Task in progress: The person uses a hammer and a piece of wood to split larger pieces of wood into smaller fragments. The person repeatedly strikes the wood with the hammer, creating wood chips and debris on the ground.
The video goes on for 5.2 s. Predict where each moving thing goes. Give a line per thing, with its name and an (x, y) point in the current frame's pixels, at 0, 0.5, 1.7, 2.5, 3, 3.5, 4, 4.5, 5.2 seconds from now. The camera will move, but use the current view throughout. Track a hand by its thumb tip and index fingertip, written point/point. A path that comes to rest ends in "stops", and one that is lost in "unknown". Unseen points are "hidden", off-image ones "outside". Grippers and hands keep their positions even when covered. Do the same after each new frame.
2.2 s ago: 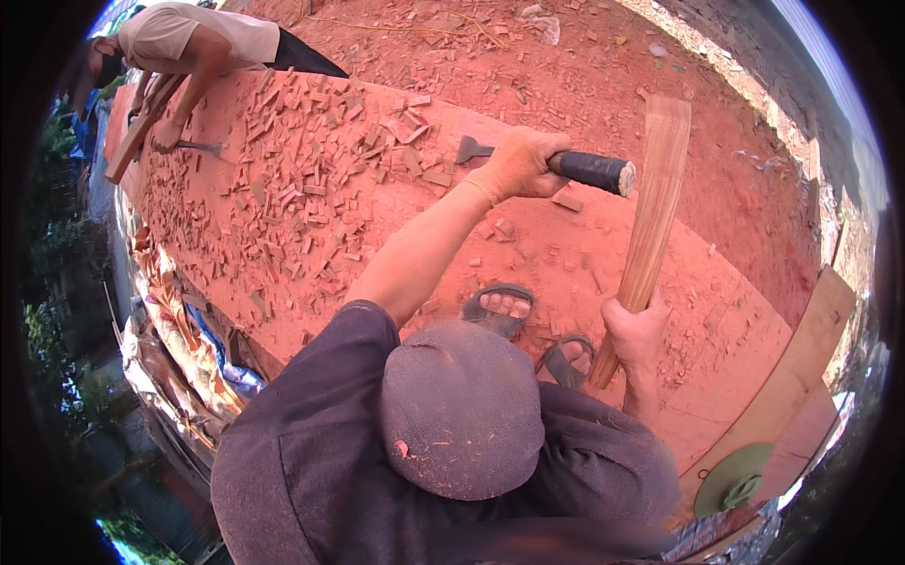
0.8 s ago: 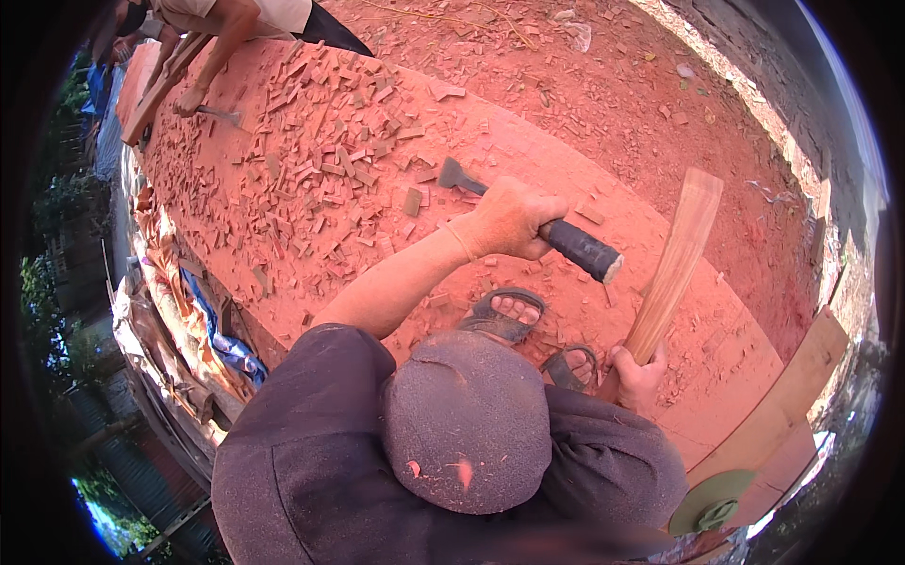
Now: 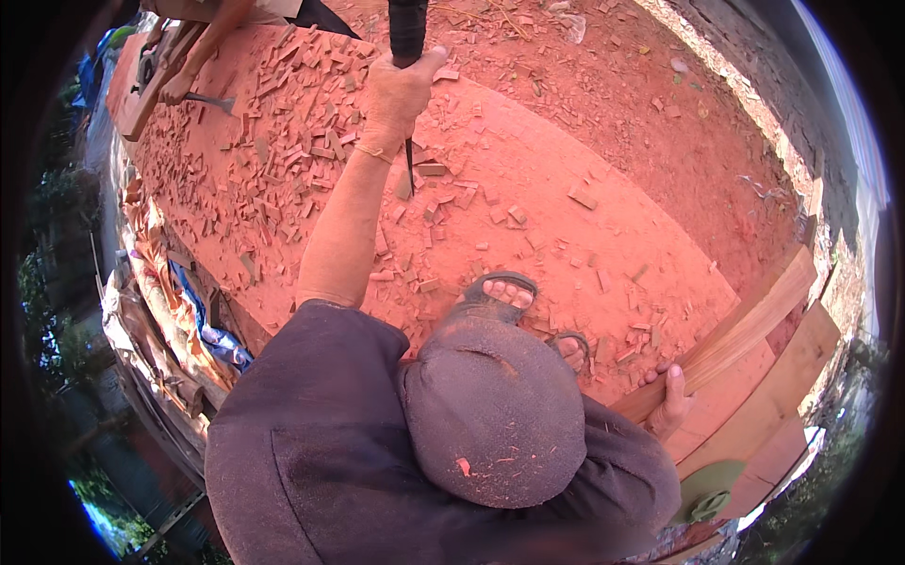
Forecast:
wide metal chisel with black handle: (407, 85) (551, 10) (561, 186) (559, 192) (552, 190) (544, 229) (547, 203) (546, 206) (544, 195)
long wooden club mallet: (724, 346) (727, 344) (687, 264) (759, 393) (758, 404) (723, 333) (652, 251) (657, 260) (732, 357)
left hand: (451, 53)/(446, 68) (587, 22)/(575, 7) (582, 196)/(577, 192) (580, 205)/(575, 198) (573, 200)/(566, 194) (563, 240)/(562, 230) (567, 213)/(560, 206) (563, 220)/(558, 214) (560, 204)/(552, 198)
right hand: (677, 365)/(676, 362) (677, 365)/(684, 350) (644, 324)/(658, 316) (744, 349)/(751, 338) (742, 358)/(754, 344) (668, 352)/(678, 347) (638, 323)/(662, 307) (635, 313)/(652, 303) (703, 336)/(717, 320)

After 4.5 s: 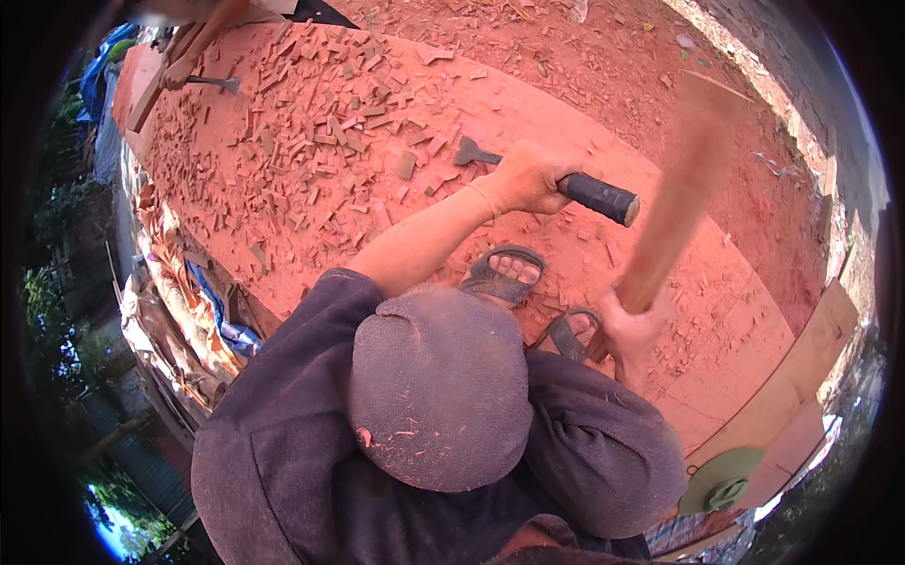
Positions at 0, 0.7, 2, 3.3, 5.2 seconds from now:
wide metal chisel with black handle: (549, 178) (545, 166) (478, 182) (559, 136) (536, 142)
long wooden club mallet: (665, 226) (749, 329) (597, 235) (662, 167) (702, 218)
left hand: (567, 191)/(561, 185) (563, 174)/(554, 168) (506, 197)/(503, 185) (579, 146)/(571, 141) (559, 150)/(551, 146)
right hand: (644, 283)/(662, 273) (717, 306)/(731, 289) (586, 301)/(600, 289) (663, 239)/(678, 235) (664, 257)/(676, 251)

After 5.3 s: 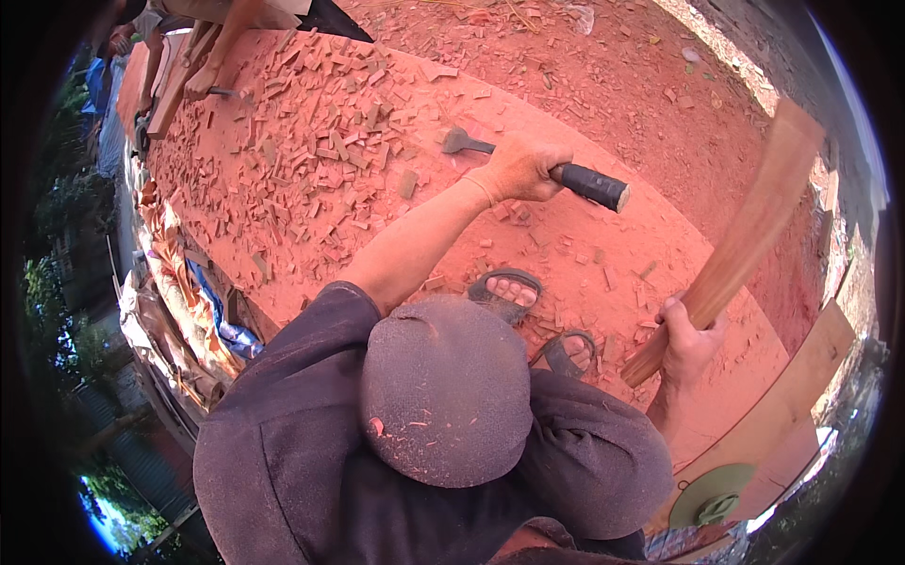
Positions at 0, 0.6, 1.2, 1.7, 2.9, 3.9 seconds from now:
wide metal chisel with black handle: (537, 167) (530, 159) (447, 35) (516, 190) (521, 182) (531, 168)
long wooden club mallet: (735, 254) (753, 312) (703, 312) (763, 330) (690, 254) (813, 364)
left hand: (560, 173)/(551, 170) (553, 167)/(543, 162) (494, 39)/(481, 39) (537, 202)/(526, 191) (545, 190)/(536, 182) (560, 179)/(554, 170)
right hand: (677, 296)/(688, 287) (722, 316)/(732, 302) (649, 340)/(663, 332) (707, 339)/(719, 333) (637, 313)/(650, 304) (795, 345)/(805, 330)

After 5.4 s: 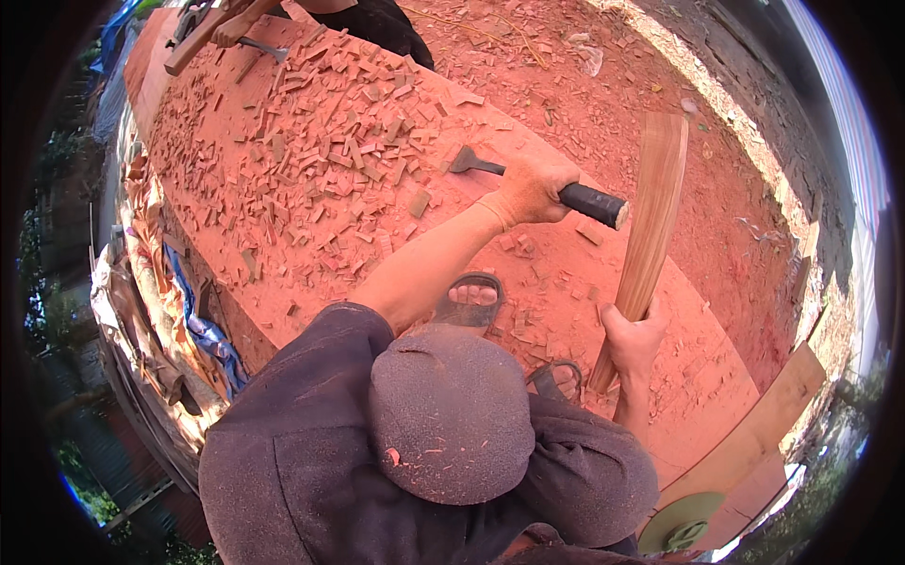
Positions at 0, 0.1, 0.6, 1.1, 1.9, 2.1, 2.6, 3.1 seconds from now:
wide metal chisel with black handle: (540, 185) (539, 188) (542, 172) (530, 200) (511, 212) (518, 217) (533, 183) (529, 185)
long wooden club mallet: (646, 247) (704, 267) (651, 268) (772, 382) (617, 270) (744, 322) (630, 221) (644, 213)
left hand: (567, 195)/(563, 190) (566, 197)/(562, 191) (571, 186)/(562, 178) (551, 210)/(546, 201) (535, 228)/(535, 218) (545, 230)/(541, 220) (557, 192)/(550, 186) (551, 198)/(547, 192)
right hand: (609, 299)/(621, 295) (642, 321)/(654, 311) (613, 311)/(623, 310) (780, 381)/(790, 345) (593, 312)/(606, 307) (666, 345)/(678, 342) (594, 290)/(612, 286) (601, 285)/(616, 278)

